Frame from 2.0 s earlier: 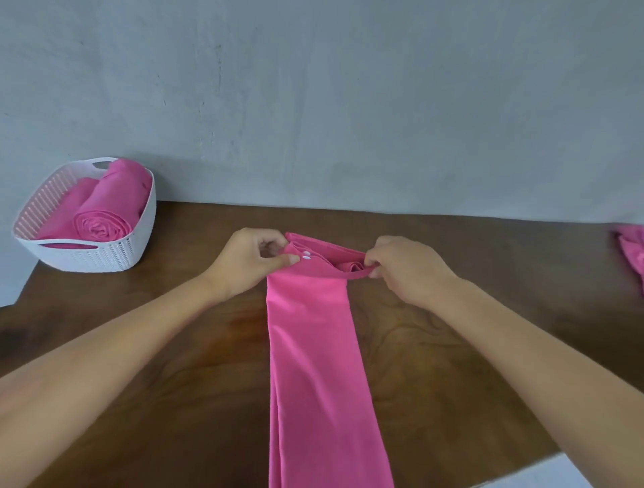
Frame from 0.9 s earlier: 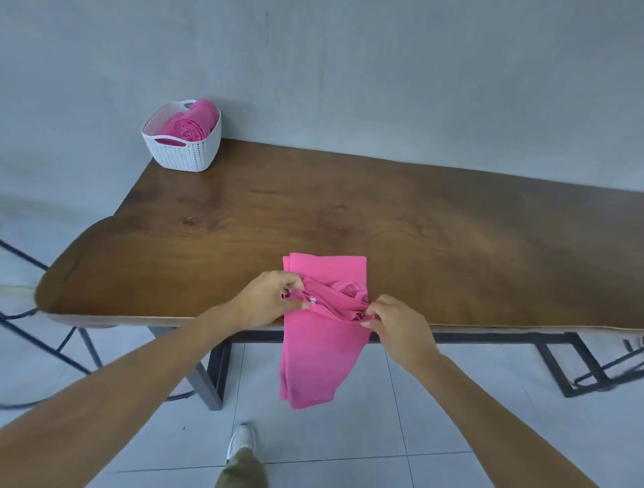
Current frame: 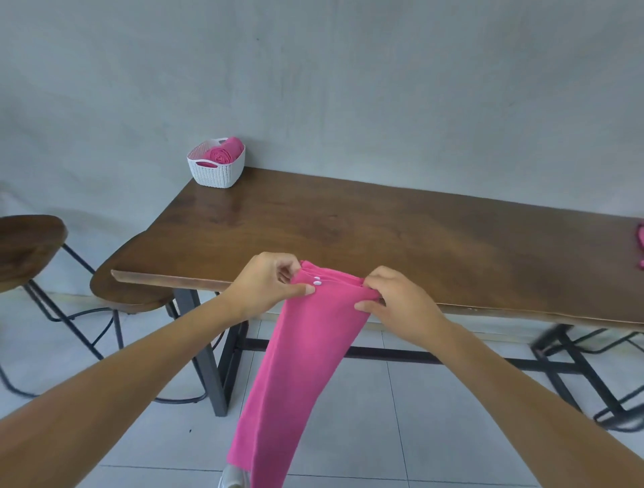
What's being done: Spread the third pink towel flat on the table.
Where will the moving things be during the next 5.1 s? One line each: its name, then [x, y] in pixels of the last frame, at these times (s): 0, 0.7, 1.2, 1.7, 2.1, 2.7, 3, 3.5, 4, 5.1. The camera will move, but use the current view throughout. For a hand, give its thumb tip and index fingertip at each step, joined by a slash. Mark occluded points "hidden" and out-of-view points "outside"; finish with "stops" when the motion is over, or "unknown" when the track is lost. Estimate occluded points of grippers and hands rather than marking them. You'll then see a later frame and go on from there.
pink towel with loop and white snap: [302, 357] [314, 334] [303, 314] [311, 288] [319, 281] [332, 276] [334, 259] [336, 244] [334, 239] [336, 249]
left hand: [313, 289]/[298, 287] [301, 288]/[286, 285] [298, 268]/[287, 259] [297, 257]/[285, 255] [305, 240]/[292, 240] [318, 212]/[304, 214] [322, 199]/[310, 203] [326, 181]/[311, 185] [325, 176]/[309, 178] [344, 213]/[344, 206]
right hand: [354, 302]/[365, 298] [357, 288]/[373, 293] [346, 273]/[351, 264] [335, 260]/[340, 259] [339, 252]/[344, 250] [345, 219]/[353, 221] [348, 202]/[357, 207] [347, 186]/[357, 192] [349, 180]/[361, 187] [358, 235]/[365, 238]

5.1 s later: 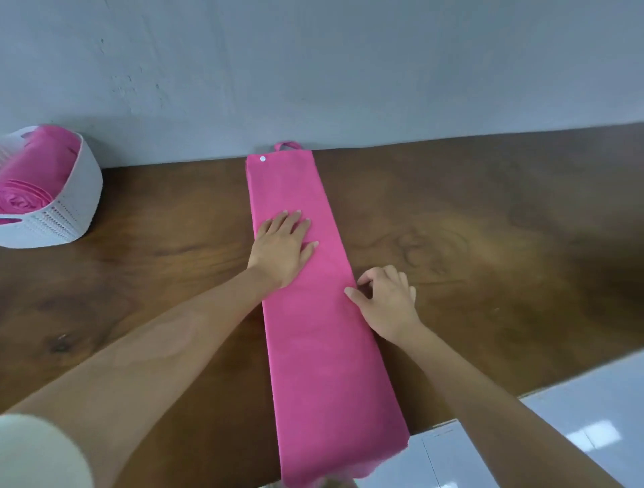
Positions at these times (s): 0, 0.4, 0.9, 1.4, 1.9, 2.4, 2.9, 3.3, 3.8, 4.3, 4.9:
pink towel with loop and white snap: [314, 314] [308, 324] [320, 322] [357, 296] [363, 262] [375, 258] [370, 258] [349, 256] [340, 255] [340, 248] [361, 250]
left hand: [312, 240]/[306, 218] [330, 264]/[336, 236] [332, 260]/[330, 233] [326, 241]/[309, 221] [319, 229]/[291, 218] [345, 235]/[326, 212] [376, 251]/[373, 225] [301, 240]/[286, 211] [203, 227]/[183, 205] [271, 234]/[255, 207] [376, 241]/[364, 215]
right hand: [346, 287]/[358, 283] [376, 369]/[387, 380] [437, 398]/[431, 421] [460, 300]/[476, 321] [450, 226]/[468, 239] [455, 218]/[455, 225] [385, 241]/[390, 222] [361, 240]/[379, 218] [357, 241]/[376, 217] [357, 235]/[378, 214] [427, 259]/[431, 226]

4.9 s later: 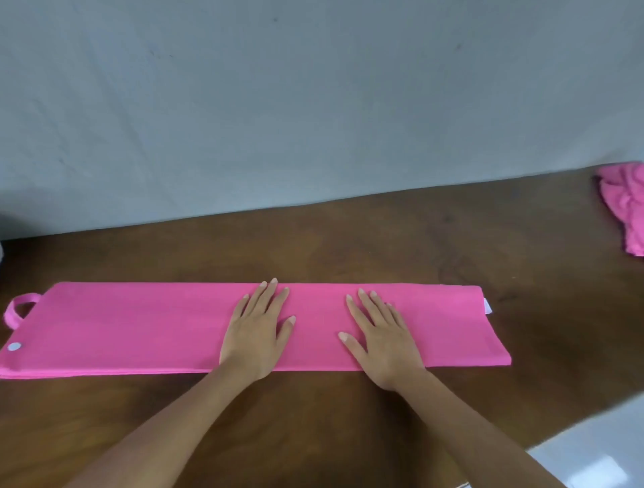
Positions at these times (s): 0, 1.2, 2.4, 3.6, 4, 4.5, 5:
pink towel with loop and white snap: [264, 328] [316, 330] [347, 333] [417, 312] [419, 315] [436, 331] [443, 334]
left hand: [291, 312]/[283, 282] [309, 324]/[281, 304] [400, 447]/[334, 440] [497, 316]/[480, 309] [500, 326]/[487, 325] [514, 349]/[508, 355] [535, 346]/[519, 353]
right hand: [343, 330]/[351, 291] [467, 335]/[454, 292] [472, 330]/[454, 291] [492, 309]/[484, 299] [493, 315]/[476, 307] [509, 333]/[495, 324] [501, 330]/[498, 324]

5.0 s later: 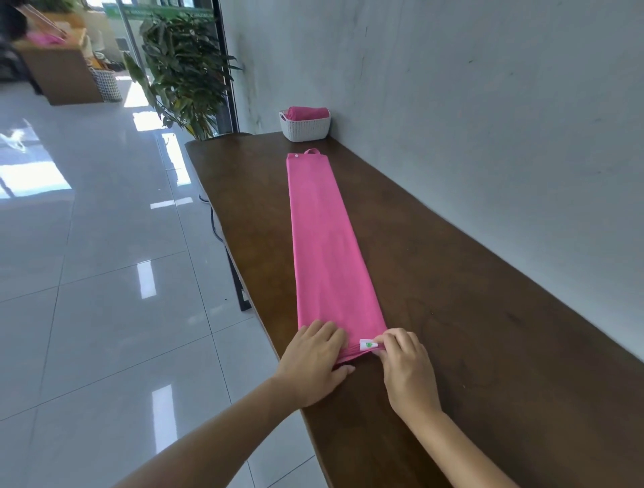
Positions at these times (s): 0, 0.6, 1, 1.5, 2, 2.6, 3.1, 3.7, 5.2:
left hand: [356, 359]/[345, 344] [338, 331]/[319, 338] [338, 344]/[334, 333] [328, 346]/[323, 345] [326, 327]/[315, 334] [326, 333]/[324, 329] [320, 318]/[316, 321] [310, 324]/[308, 327] [304, 313]/[299, 317]
right hand: [375, 356]/[377, 345] [376, 331]/[382, 333] [373, 350]/[365, 343] [369, 354]/[367, 339] [365, 329]/[371, 333] [365, 330]/[368, 332] [362, 324]/[364, 323] [355, 320]/[363, 324] [348, 310]/[357, 314]

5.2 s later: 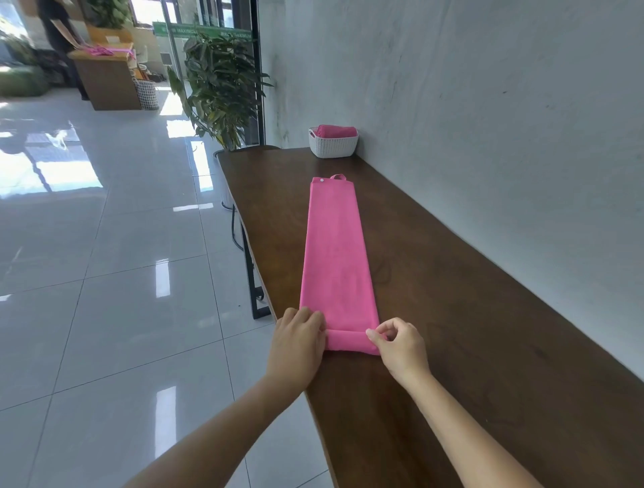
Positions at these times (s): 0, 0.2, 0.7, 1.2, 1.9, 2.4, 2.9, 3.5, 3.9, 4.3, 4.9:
pink towel with loop and white snap: [337, 266] [337, 266] [338, 261] [334, 271] [335, 267] [333, 285] [332, 278] [333, 286] [334, 295] stops
left hand: [325, 328]/[320, 332] [330, 340]/[322, 335] [325, 324]/[320, 324] [324, 325]/[307, 327] [318, 328]/[313, 321] [316, 335]/[301, 351] [314, 351]/[311, 328] [311, 339]/[314, 328] [317, 336]/[306, 338] [320, 355]/[312, 331] [318, 344]/[311, 327]
right hand: [369, 329]/[378, 334] [370, 325]/[382, 334] [368, 337]/[376, 321] [370, 332]/[376, 343] [366, 329]/[371, 328] [370, 347]/[375, 350] [368, 319]/[379, 346] [359, 349]/[366, 328] [367, 349]/[371, 341] [366, 324]/[380, 336] [356, 356]/[372, 322]

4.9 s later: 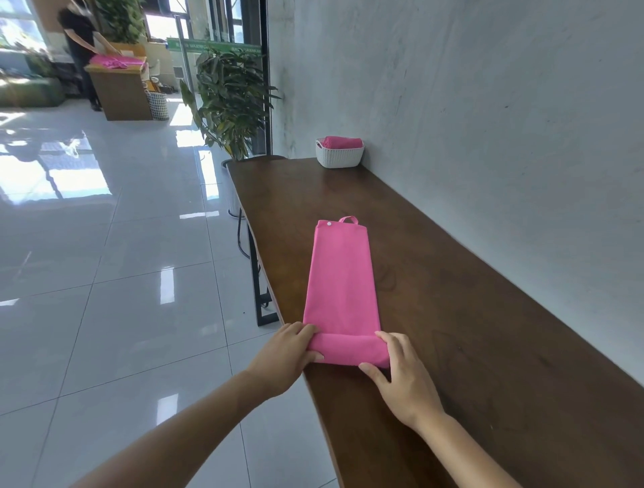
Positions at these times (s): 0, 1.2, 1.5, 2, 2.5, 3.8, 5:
pink towel with loop and white snap: [343, 298] [343, 295] [345, 300] [348, 317] [348, 309] [350, 318] [348, 328]
left hand: [325, 348]/[318, 332] [333, 345]/[324, 332] [338, 344]/[320, 337] [337, 348]/[319, 352] [338, 344]/[330, 319] [340, 349]/[331, 315] [333, 345]/[330, 321]
right hand: [362, 360]/[378, 327] [371, 323]/[379, 327] [373, 344]/[379, 323] [380, 358]/[384, 346] [377, 323]/[391, 338] [375, 325]/[382, 339] [371, 330]/[378, 339]

